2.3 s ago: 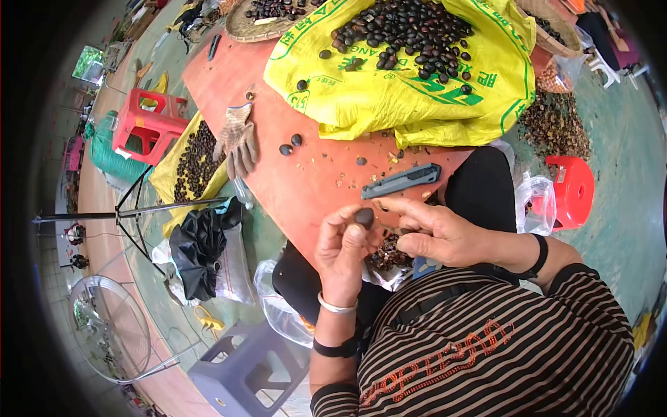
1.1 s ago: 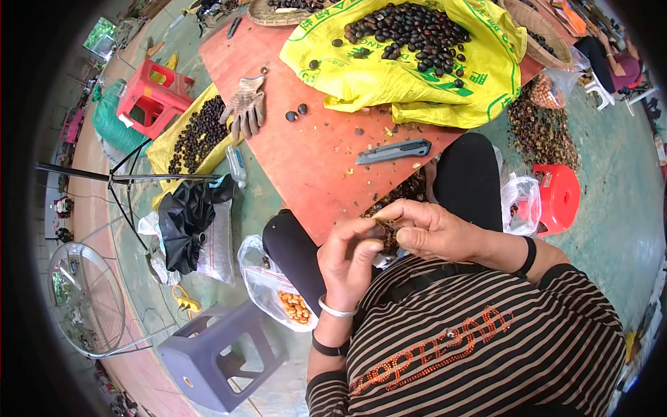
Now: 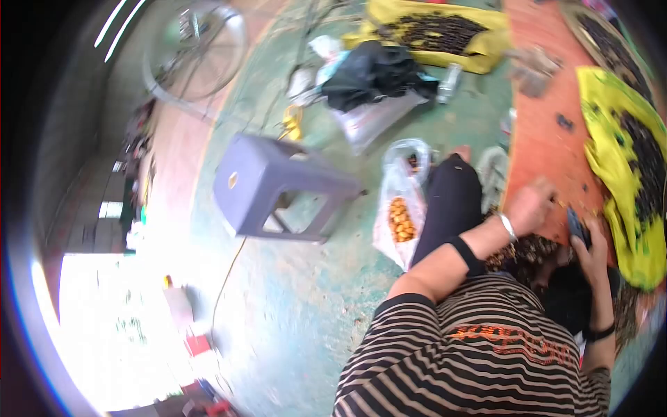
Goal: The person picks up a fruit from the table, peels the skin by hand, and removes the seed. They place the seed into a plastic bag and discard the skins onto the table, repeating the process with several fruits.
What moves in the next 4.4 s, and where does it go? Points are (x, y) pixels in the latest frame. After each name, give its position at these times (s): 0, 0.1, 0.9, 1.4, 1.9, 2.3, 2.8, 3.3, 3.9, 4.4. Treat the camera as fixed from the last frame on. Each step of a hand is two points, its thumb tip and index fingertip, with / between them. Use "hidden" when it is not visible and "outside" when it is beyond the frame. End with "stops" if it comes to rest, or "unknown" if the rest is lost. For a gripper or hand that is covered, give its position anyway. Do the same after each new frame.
grey utility knife: (576, 226) (574, 226) (556, 217) (554, 217) (566, 231) (590, 213) (596, 227) stops
dark round fruit with yellow seed: hidden hidden (541, 196) (540, 196) (552, 208) (562, 220) (579, 247) (580, 250) (583, 264) (572, 265)
left hand: (549, 208)/(551, 195) (543, 209)/(547, 196) (540, 204)/(544, 190) (539, 203)/(541, 192) (542, 202)/(542, 195) (562, 227)/(563, 211) (577, 253)/(581, 237) (579, 250)/(582, 239) (581, 271)/(587, 254) (572, 270)/(576, 255)
right hand: (577, 240)/(583, 222) (573, 241)/(578, 224) (558, 231)/(563, 211) (558, 227)/(560, 211) (569, 244)/(574, 231) (592, 230)/(603, 215) (582, 276)/(581, 245) (585, 274)/(585, 250) (582, 294)/(585, 258) (565, 281)/(576, 256)

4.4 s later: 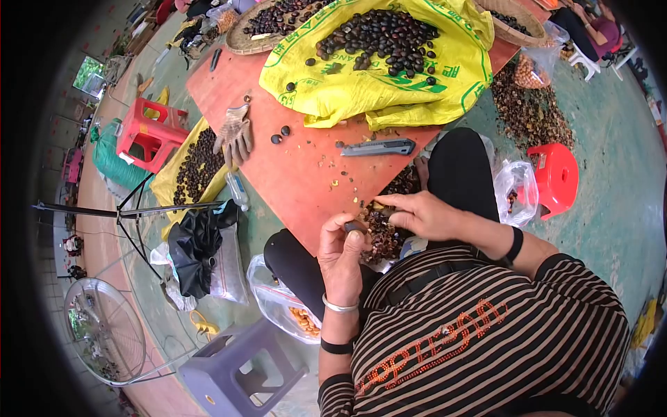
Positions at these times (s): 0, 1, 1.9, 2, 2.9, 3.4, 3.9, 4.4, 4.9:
dark round fruit with yellow seed: (354, 227) (351, 234) (350, 235) (349, 237) (353, 231) (361, 236) (354, 238) (362, 230) (367, 202)
left hand: (356, 232)/(351, 216) (355, 243)/(345, 220) (352, 243)/(345, 221) (350, 247)/(347, 225) (355, 235)/(349, 224) (365, 241)/(352, 227) (362, 242)/(352, 231) (367, 236)/(355, 227) (356, 210)/(364, 205)
right hand: (395, 220)/(381, 195) (378, 248)/(353, 219) (375, 252)/(350, 220) (381, 251)/(351, 223) (382, 222)/(364, 208) (375, 225)/(351, 210) (391, 239)/(361, 229) (380, 233)/(360, 227) (388, 210)/(375, 195)

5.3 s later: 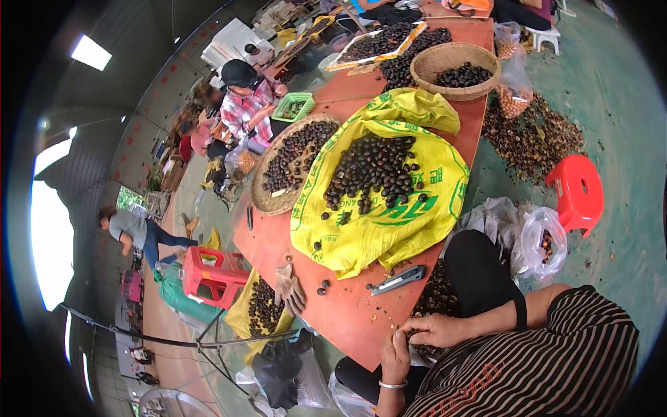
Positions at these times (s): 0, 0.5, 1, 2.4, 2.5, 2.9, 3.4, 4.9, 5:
dark round fruit with yellow seed: (404, 333) (403, 333) (402, 334) (388, 356) (386, 359) (379, 359) (379, 362) (420, 364) (401, 360)
left hand: (397, 333)/(402, 336) (417, 334)/(428, 342) (400, 336)/(391, 327) (381, 357)/(377, 354) (374, 358)/(375, 356) (363, 360)/(372, 357) (383, 362)/(371, 357) (414, 365)/(421, 356) (399, 363)/(400, 349)
right hand: (411, 341)/(399, 333) (422, 314)/(413, 310) (425, 339)/(400, 322) (404, 341)/(393, 333) (413, 332)/(412, 331) (400, 343)/(393, 335) (397, 369)/(379, 356) (413, 318)/(403, 311) (417, 343)/(402, 331)

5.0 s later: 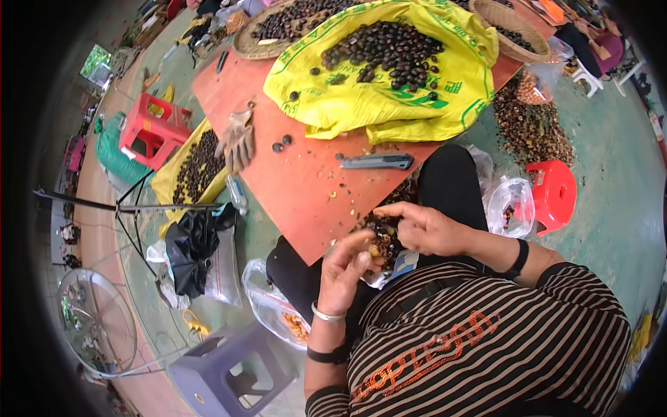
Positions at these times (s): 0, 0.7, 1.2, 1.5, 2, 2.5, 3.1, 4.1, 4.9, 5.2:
dark round fruit with yellow seed: (372, 251) (367, 250) (367, 254) (377, 259) (373, 271) (374, 266) (357, 261) (351, 264) (350, 263) (360, 260)
left hand: (371, 254)/(372, 237) (375, 259)/(358, 244) (371, 255)/(352, 238) (381, 264)/(359, 244) (372, 275)/(357, 244) (382, 273)/(352, 236) (368, 269)/(349, 251) (361, 268)/(346, 256) (364, 268)/(349, 254) (371, 262)/(357, 252)
right hand: (400, 233)/(380, 214) (385, 239)/(366, 234) (390, 269)/(368, 246) (388, 233)/(375, 226) (398, 273)/(369, 259) (386, 259)/(371, 261) (382, 272)/(359, 251) (376, 269)/(351, 248) (375, 270)/(352, 250) (373, 252)/(356, 238)

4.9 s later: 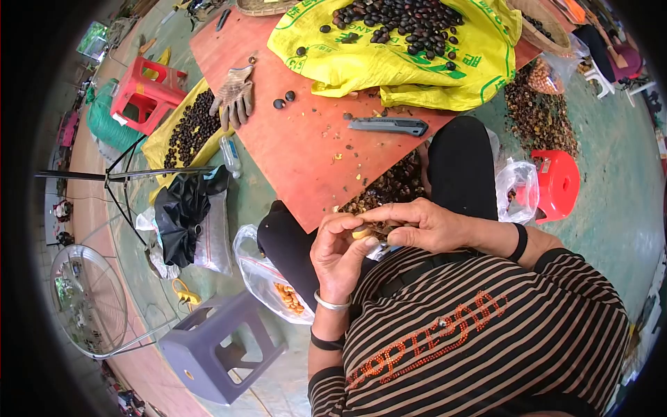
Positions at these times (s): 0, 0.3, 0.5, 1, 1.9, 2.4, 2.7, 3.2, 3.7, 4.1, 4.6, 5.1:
dark round fruit with yellow seed: (361, 234) (370, 230) (364, 228) (362, 223) (362, 219) (364, 229) (364, 232) (369, 229) (353, 225) (307, 260) hidden hidden
left hand: (375, 239)/(360, 223) (382, 233)/(369, 221) (375, 233)/(358, 219) (368, 226)/(356, 219) (366, 226)/(358, 228) (369, 236)/(353, 224) (370, 236)/(360, 228) (376, 233)/(357, 226) (333, 220)/(344, 207) (260, 250)/(296, 231) (242, 318)/(253, 305) (272, 112)/(259, 86)
right hand: (390, 243)/(363, 218) (386, 222)/(365, 205) (389, 242)/(363, 210) (379, 226)/(357, 217) (371, 222)/(356, 209) (389, 236)/(357, 212) (397, 233)/(364, 219) (384, 232)/(360, 219) (389, 211)/(373, 186) (370, 215)/(362, 206) (348, 223)/(343, 215) (368, 182)/(360, 180)

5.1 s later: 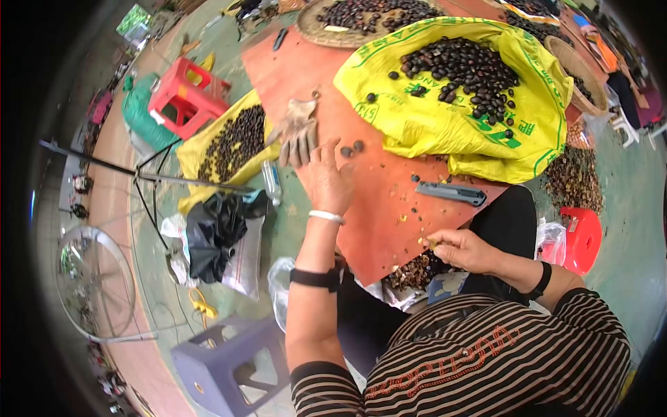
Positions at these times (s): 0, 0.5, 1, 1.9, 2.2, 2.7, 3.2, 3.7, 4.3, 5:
dark round fruit with yellow seed: (346, 152) (381, 204) (411, 279) (410, 281) (410, 284) (408, 291) (413, 287) (406, 292) (443, 305) (428, 301)
left hand: (346, 164)/(336, 135) (395, 212)/(387, 196) (422, 289)/(413, 270) (418, 299)/(405, 275) (418, 300)/(404, 279) (421, 299)/(410, 288) (422, 302)/(418, 288) (419, 297)/(412, 286) (452, 310)/(453, 301) (428, 312)/(425, 291)
right hand: (436, 252)/(426, 246) (452, 243)/(429, 227) (444, 299)/(419, 274) (449, 297)/(430, 274) (435, 313)/(417, 284) (432, 304)/(415, 283) (448, 301)/(431, 272) (436, 306)/(418, 279) (446, 257)/(434, 242) (446, 282)/(430, 270)

